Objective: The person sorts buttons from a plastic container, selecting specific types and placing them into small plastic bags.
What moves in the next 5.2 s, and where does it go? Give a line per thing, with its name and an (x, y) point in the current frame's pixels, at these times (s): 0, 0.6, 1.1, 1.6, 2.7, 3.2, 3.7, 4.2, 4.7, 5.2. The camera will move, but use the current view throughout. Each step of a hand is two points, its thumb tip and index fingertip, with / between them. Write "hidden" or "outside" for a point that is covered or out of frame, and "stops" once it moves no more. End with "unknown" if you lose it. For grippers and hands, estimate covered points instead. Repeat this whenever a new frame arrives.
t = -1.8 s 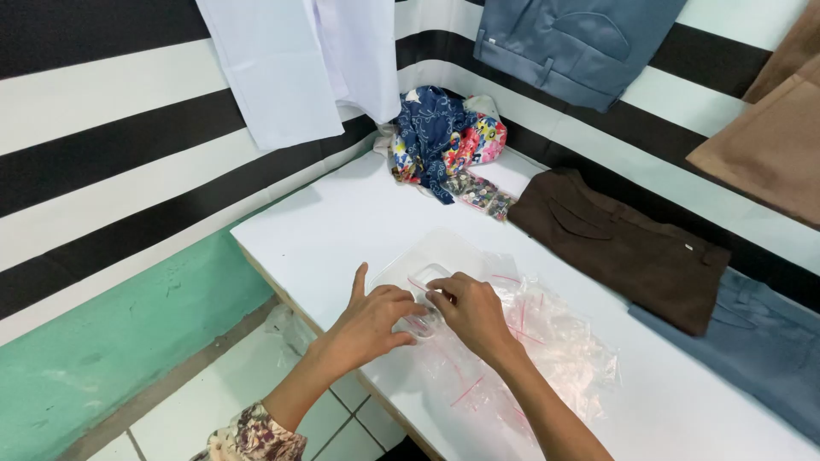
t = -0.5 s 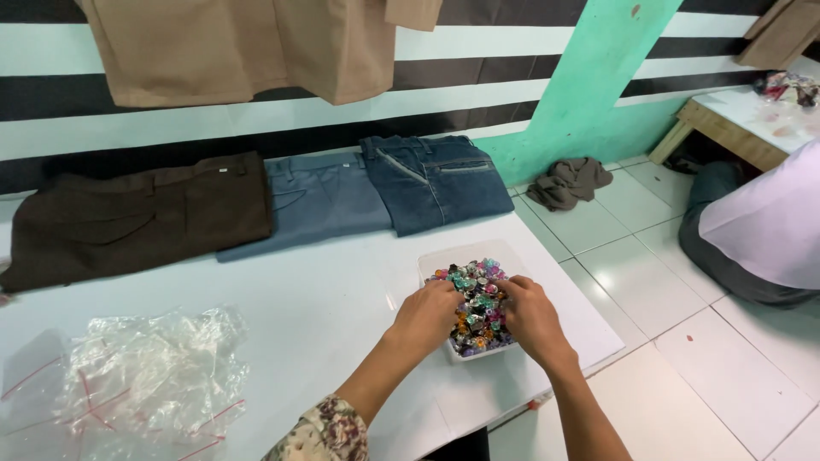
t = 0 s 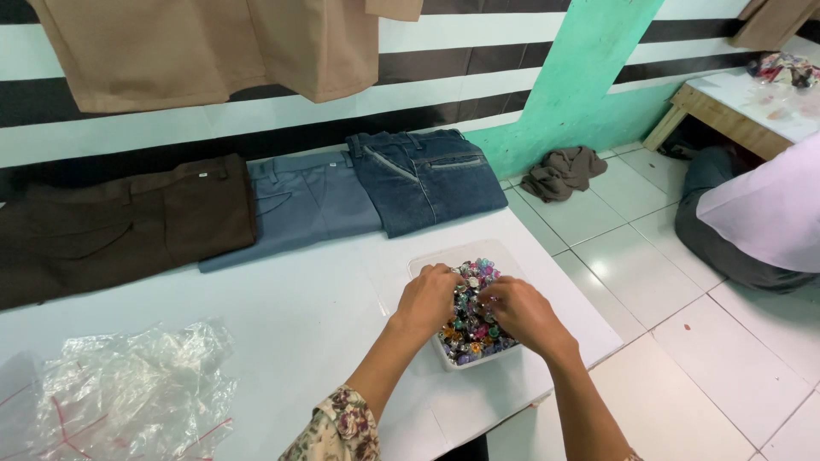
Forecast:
small brown metallic button: hidden hidden (431, 277) (310, 342) stops
small brown metallic button: hidden hidden (437, 278) (321, 337) stops
left hand: (445, 291)/(457, 286) (461, 283)/(459, 275) (429, 282)/(421, 280) (307, 346)/(304, 346) (446, 276)/(451, 279) (445, 275)/(451, 277) (445, 282)/(455, 274) (446, 286)/(458, 279) (449, 279)/(459, 273) (430, 284)/(438, 272)
right hand: (490, 306)/(477, 300) (474, 287)/(474, 282) (437, 279)/(437, 273) (326, 336)/(322, 334) (482, 271)/(470, 261) (471, 288)/(464, 278) (465, 291)/(455, 284) (465, 291)/(457, 287) (465, 287)/(455, 281) (463, 279)/(451, 271)

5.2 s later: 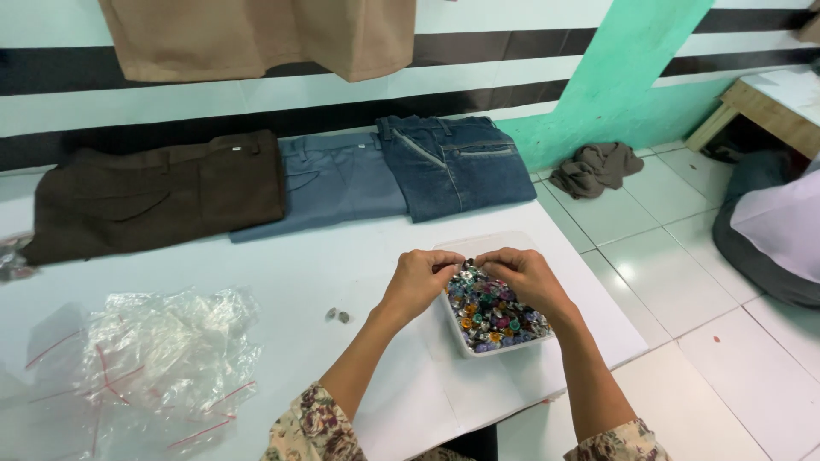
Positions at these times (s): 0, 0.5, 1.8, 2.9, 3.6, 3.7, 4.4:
small brown metallic button: (463, 264) (327, 330) hidden (332, 331) stops
small brown metallic button: (471, 262) (358, 327) hidden (344, 325) stops
small brown metallic button: hidden hidden hidden hidden (485, 262) (484, 263) (412, 290)
small brown metallic button: hidden hidden hidden hidden (493, 257) (492, 257) (420, 292)
left hand: (453, 268)/(462, 257) (320, 334)/(326, 324) (391, 302)/(395, 296) (467, 270)/(469, 270) (480, 261)/(485, 259) (481, 263)/(486, 261) (411, 289)/(418, 285)
right hand: (488, 266)/(476, 257) (360, 327)/(347, 323) (420, 332)/(407, 319) (497, 262)/(490, 259) (497, 269)/(492, 259) (496, 271)/(489, 262) (422, 304)/(414, 295)

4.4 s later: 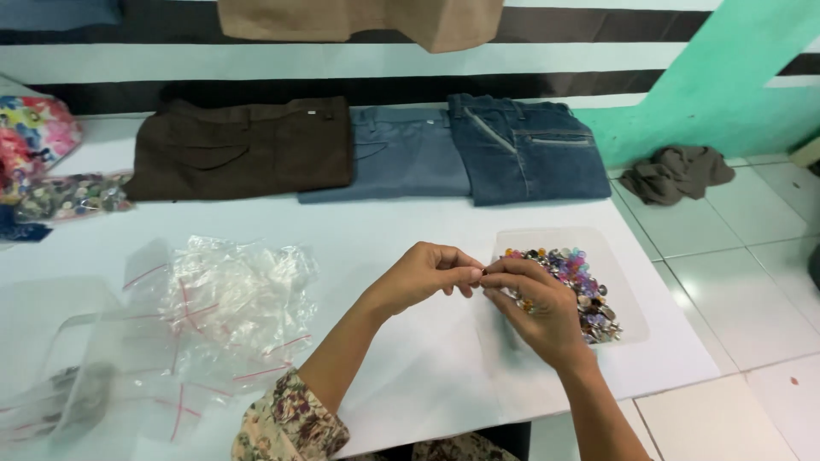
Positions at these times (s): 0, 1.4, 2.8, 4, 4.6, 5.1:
small brown metallic button: (478, 275) (391, 318) (382, 315) stops
small brown metallic button: (486, 279) (399, 315) stops
small brown metallic button: hidden hidden hidden hidden (540, 270) (405, 320)
small brown metallic button: hidden hidden hidden hidden (548, 274) (460, 307)
left hand: (477, 275)/(483, 272) (386, 321)/(382, 319) (542, 282)/(541, 279) (535, 269)/(534, 268) (536, 272)/(533, 270) (396, 324)/(394, 328)
right hand: (486, 292)/(480, 281) (401, 320)/(398, 307) (593, 286)/(584, 279) (550, 289)/(538, 279) (557, 282)/(548, 269) (469, 315)/(460, 301)

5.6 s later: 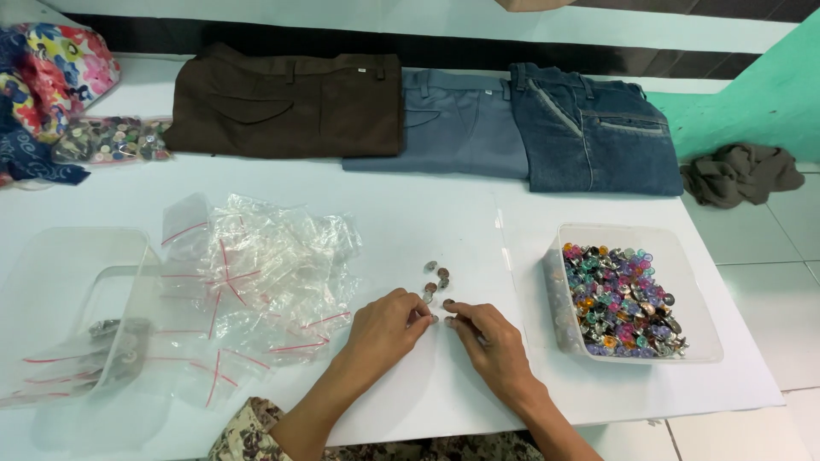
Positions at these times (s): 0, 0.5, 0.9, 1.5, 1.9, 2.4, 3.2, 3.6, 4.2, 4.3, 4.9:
small brown metallic button: hidden hidden hidden hidden hidden (655, 265) (494, 269) (450, 247) stops
left hand: (428, 318)/(425, 320) (430, 295)/(433, 294) (568, 298)/(568, 292) (590, 258)/(595, 259) (607, 252)/(610, 254) (617, 265)/(614, 262) (434, 247)/(440, 248) (435, 257)/(442, 251) (433, 252)/(441, 246) (427, 244)/(435, 240) (338, 219)/(342, 217)
right hand: (453, 326)/(447, 305) (478, 332)/(467, 319) (634, 303)/(619, 288) (618, 280)/(618, 275) (651, 265)/(652, 263) (660, 267)/(659, 263) (501, 273)/(498, 269) (453, 247)/(454, 244) (454, 246)/(453, 241) (452, 247)/(452, 237) (350, 286)/(354, 265)

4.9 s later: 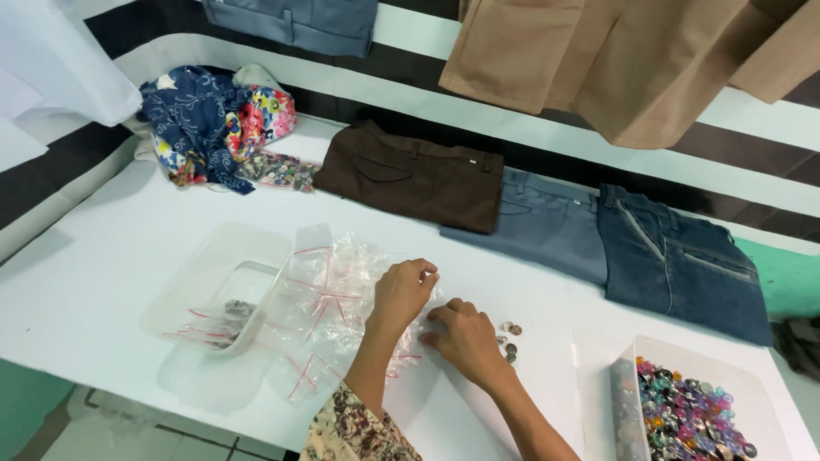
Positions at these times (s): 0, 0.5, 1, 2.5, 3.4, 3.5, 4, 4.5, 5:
small clear zip bag with red seal: (416, 330) (457, 296) (507, 296) (503, 299) (496, 296) (496, 298) (498, 302) stops
small brown metallic button: (515, 329) (515, 329) (515, 329) hidden (512, 324) (512, 322) (515, 297) hidden hidden
left hand: (432, 275)/(434, 275) (448, 262)/(447, 254) (507, 300)/(505, 251) (506, 323)/(506, 271) (509, 315)/(502, 277) (509, 317)/(503, 279) (513, 323)/(506, 283) stops
right hand: (425, 337)/(431, 320) (476, 295)/(476, 292) (532, 292)/(530, 292) (501, 306)/(500, 307) (501, 331)/(507, 321) (501, 329)/(505, 321) (519, 300)/(517, 293) (526, 300)/(526, 286) (506, 351)/(507, 336)

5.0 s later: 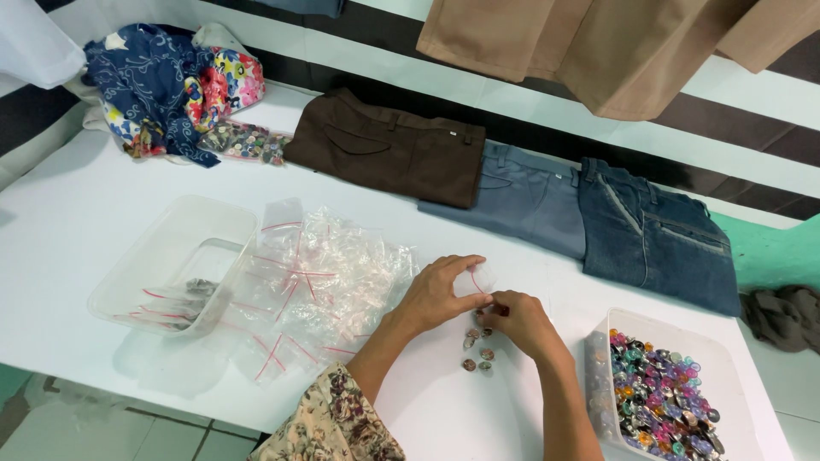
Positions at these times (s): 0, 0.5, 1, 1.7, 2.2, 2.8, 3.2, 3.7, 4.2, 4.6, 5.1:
small brown metallic button: (486, 320) (497, 284) hidden hidden hidden hidden hidden hidden hidden hidden hidden
small brown metallic button: (486, 332) (486, 332) (486, 332) (486, 332) (478, 327) (487, 279) hidden hidden hidden hidden hidden
small brown metallic button: (468, 343) (468, 343) (468, 343) (468, 343) (468, 343) (468, 343) (468, 343) (463, 338) (456, 336) (448, 336) (437, 338)
left hand: (488, 300)/(482, 261) (487, 300)/(483, 260) (487, 300)/(482, 260) (483, 296)/(478, 257) (483, 297)/(478, 258) (487, 301)/(483, 262) (484, 293)/(479, 254) stops
right hand: (482, 326)/(483, 312) (502, 291)/(500, 281) (495, 280)/(491, 268) (493, 328)/(486, 313) (477, 331)/(471, 323) (498, 281)/(494, 271) (508, 277)/(507, 274) (473, 349)/(469, 342) (467, 347)/(460, 337) (459, 347)/(452, 339) (450, 348)/(438, 336)

